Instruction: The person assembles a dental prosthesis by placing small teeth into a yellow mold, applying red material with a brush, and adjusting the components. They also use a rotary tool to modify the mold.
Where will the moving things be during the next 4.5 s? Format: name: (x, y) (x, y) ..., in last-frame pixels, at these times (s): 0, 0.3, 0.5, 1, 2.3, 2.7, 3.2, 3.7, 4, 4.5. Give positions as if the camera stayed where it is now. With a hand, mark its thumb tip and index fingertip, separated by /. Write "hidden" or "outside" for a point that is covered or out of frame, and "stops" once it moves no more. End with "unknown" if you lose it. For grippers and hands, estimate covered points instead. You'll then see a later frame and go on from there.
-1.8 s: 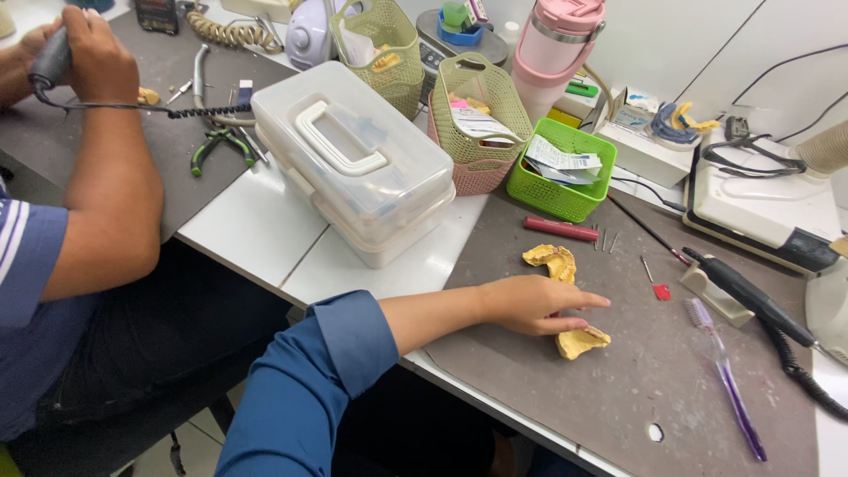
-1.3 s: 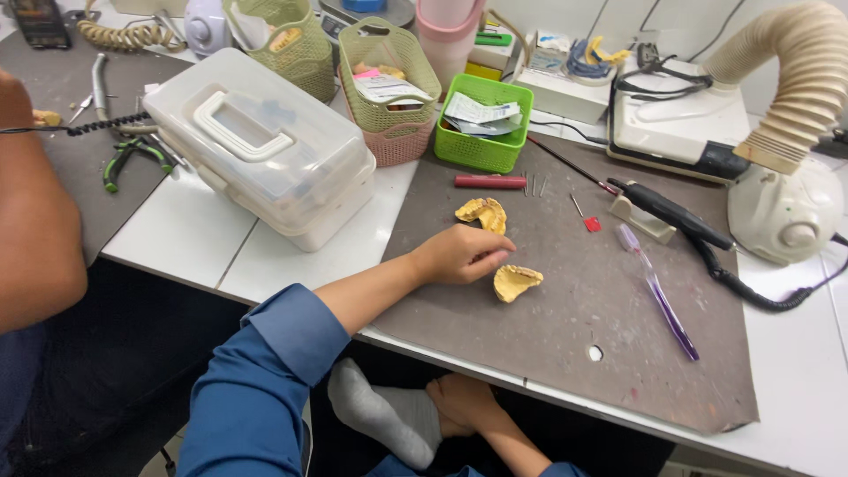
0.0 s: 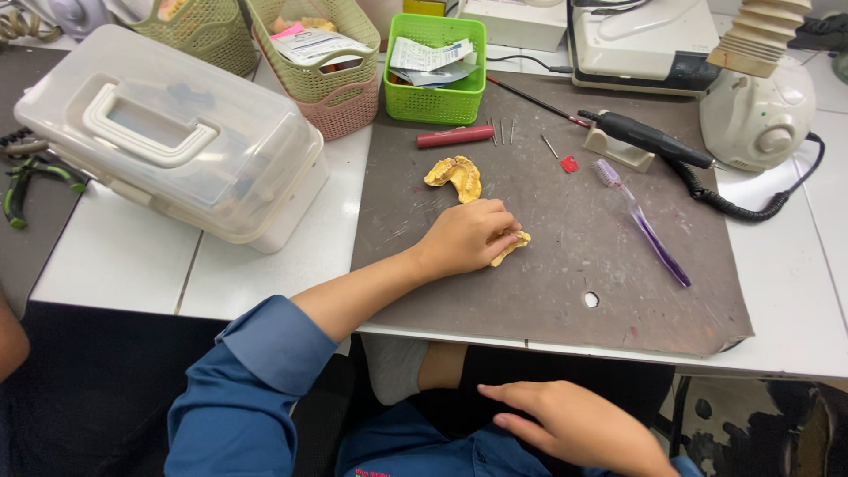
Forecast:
yellow partial dental cast: (510, 246) (511, 242) (513, 237) (510, 226) (503, 217) (511, 210) (506, 205) (503, 204) (505, 201) (506, 187)
left hand: (519, 241)/(512, 235) (513, 237)/(504, 232) (509, 235)/(499, 229) (505, 222)/(499, 217) (491, 216)/(488, 207) (484, 201)/(482, 196) (482, 203)/(477, 193) (474, 189)/(475, 183) (475, 188)/(476, 182) (484, 198)/(480, 170)
right hand: (498, 424)/(482, 391) (585, 272)/(566, 251) (589, 183)/(585, 171) (532, 149)/(537, 149) (505, 206)/(504, 201) (513, 209)/(512, 207) (513, 205)/(515, 202) (503, 193)/(508, 193) (499, 195)/(497, 190) (511, 195)/(513, 191)

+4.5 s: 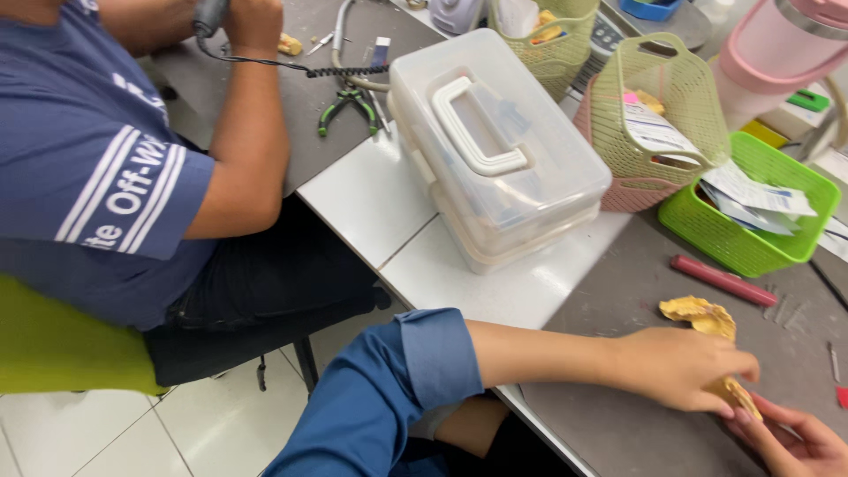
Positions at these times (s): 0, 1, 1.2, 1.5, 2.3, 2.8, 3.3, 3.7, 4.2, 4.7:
yellow partial dental cast: (735, 395) (765, 471) (764, 470) (761, 462) (763, 467) (751, 453) (748, 465) (754, 465) (754, 467) outside
small dental bridge (row of teeth): hidden hidden (739, 447) (734, 443) (732, 440) (731, 439) (750, 462) (766, 461) stops
left hand: (729, 416)/(745, 381) outside/(789, 462) outside/(791, 465) outside/(781, 459) outside/(786, 463) outside/(781, 435) outside/(778, 456) outside/(781, 452) outside/(784, 453) outside/(783, 462)
right hand: (742, 413)/(747, 410) outside outside outside outside outside/(775, 461) outside/(784, 473) outside/(802, 462) outside/(809, 462) outside/(816, 467)

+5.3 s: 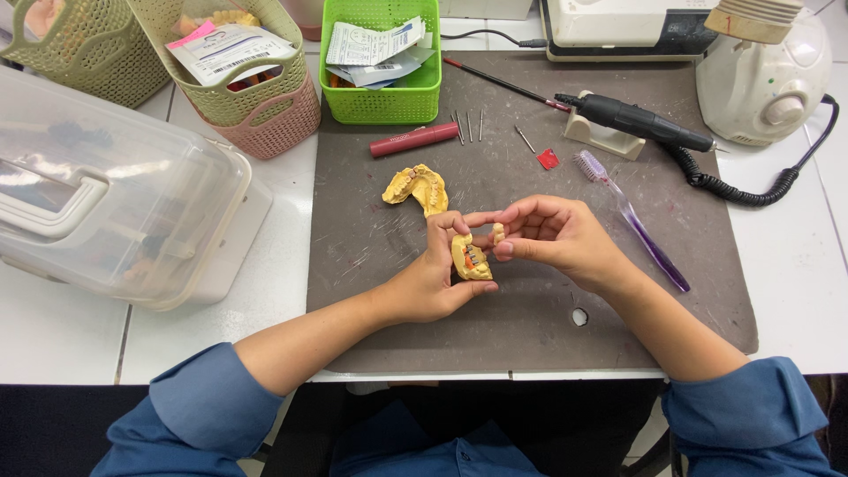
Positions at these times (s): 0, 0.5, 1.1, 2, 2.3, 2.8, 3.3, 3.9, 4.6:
yellow partial dental cast: (469, 258) (463, 249) (464, 247) (469, 266) (458, 254) (441, 227) (453, 229) stops
small dental bridge (row of teeth): (498, 233) (500, 223) (503, 215) stops
thin black and red paintbrush: (504, 83) (504, 83) (504, 83) (504, 83) (485, 70) (658, 14) (624, 200) (609, 209) (602, 211)
left hand: (490, 285)/(470, 236) (485, 269)/(463, 225) (484, 270)/(462, 224) (481, 299)/(485, 240) (473, 290)/(476, 226) (462, 258)/(446, 195) (472, 254)/(450, 204) (473, 259)/(452, 210) (473, 258)/(453, 210)
right hand: (508, 245)/(498, 223) (508, 233)/(499, 206) (562, 171)/(572, 167) (496, 81)/(502, 70) (474, 83)/(474, 69) (618, 24)/(625, 8) (554, 218)/(580, 201) (540, 227)/(563, 209) (535, 228)/(557, 211)

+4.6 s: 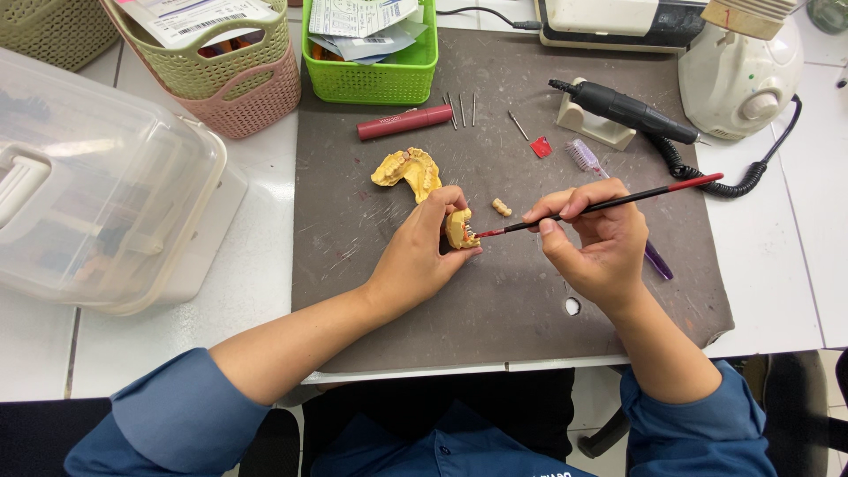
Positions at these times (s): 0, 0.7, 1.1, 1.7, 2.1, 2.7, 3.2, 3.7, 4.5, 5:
thin black and red paintbrush: (599, 205) (591, 199) (585, 196) (585, 192) (583, 189) (595, 176) (584, 182) (583, 184) (584, 190) (580, 192)
left hand: (479, 253)/(461, 203) (478, 253)/(462, 203) (477, 254)/(463, 204) (476, 253)/(464, 208) (476, 252)/(464, 207) (473, 247)/(456, 204) (470, 244)/(451, 202) (469, 243)/(450, 205) (463, 247)/(458, 195) (462, 246)/(458, 191)
right hand: (546, 224)/(572, 207) (541, 223)/(565, 204) (539, 220)/(563, 199) (540, 217)/(564, 197) (539, 216)/(564, 195) (563, 193)/(585, 174) (549, 198)/(573, 180) (546, 200)/(569, 183) (536, 210)/(565, 193) (534, 212)/(562, 196)

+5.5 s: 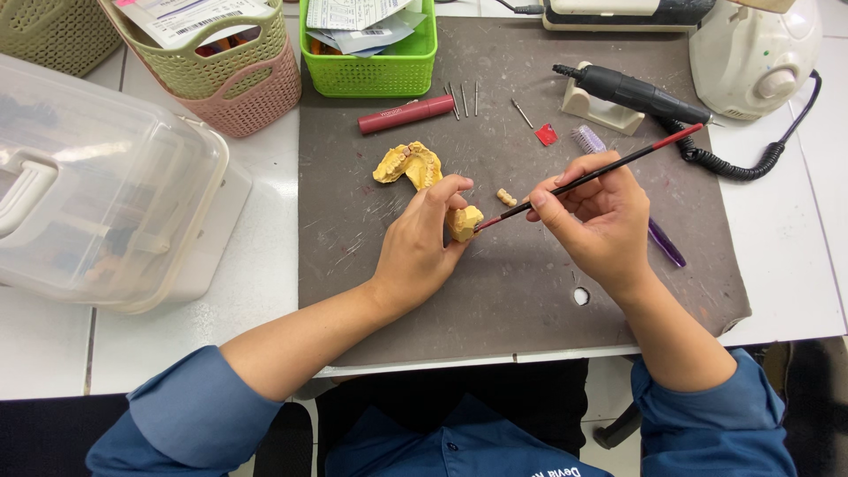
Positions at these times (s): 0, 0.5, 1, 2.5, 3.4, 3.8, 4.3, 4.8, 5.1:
yellow partial dental cast: (465, 223) (467, 214) (462, 214) (481, 204) (480, 210) stops
thin black and red paintbrush: (588, 176) (645, 166) (663, 169) (622, 234) (612, 235) stops
left hand: (467, 237)/(464, 182) (477, 234)/(459, 188) (442, 231)/(477, 175) (482, 237)/(484, 180) (485, 239)/(486, 189) stops
right hand: (538, 199)/(567, 181) (598, 172)/(630, 166) (617, 172)/(651, 166) (565, 231)/(576, 238) (550, 235)/(560, 234) (549, 236)/(557, 235) (545, 234)/(553, 235) stops

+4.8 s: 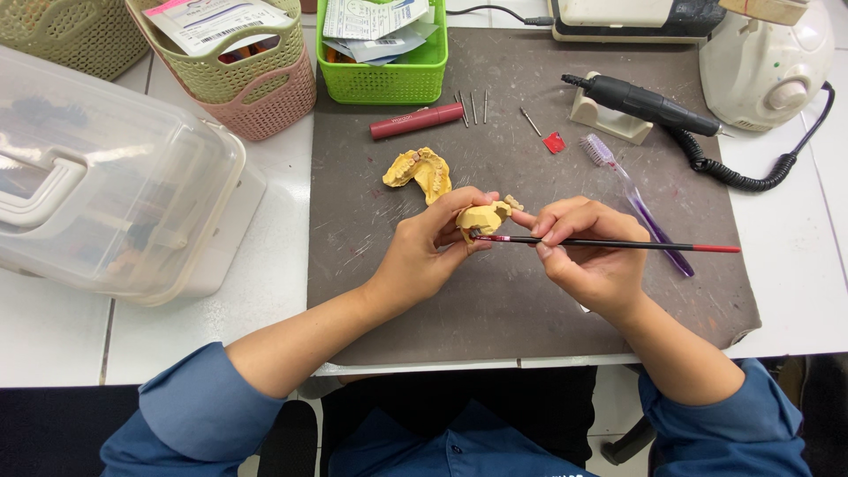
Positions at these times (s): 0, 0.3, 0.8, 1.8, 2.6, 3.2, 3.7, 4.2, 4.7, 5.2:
yellow partial dental cast: (481, 220) (482, 223) (483, 223) (482, 224) (480, 220) (482, 221) (482, 217) (480, 219) (479, 216) (447, 218)
thin black and red paintbrush: (607, 244) (611, 243) (614, 241) (612, 240) (610, 234) (615, 234) (611, 237) (611, 236) (623, 213) (606, 239)
left hand: (483, 245)/(488, 199) (487, 244)/(492, 200) (487, 245)/(492, 201) (487, 243)/(492, 199) (486, 241)/(491, 197) (487, 243)/(492, 197) (484, 240)/(490, 195) (485, 242)/(488, 196) (484, 244)/(480, 193) (471, 233)/(435, 204)
right hand: (545, 243)/(548, 242) (544, 243)/(548, 242) (547, 242)/(553, 238) (545, 241)/(553, 236) (542, 237)/(550, 231) (544, 237)/(555, 234) (545, 240)/(556, 235) (541, 236)/(553, 231) (574, 220)/(588, 217) (547, 237)/(565, 235)

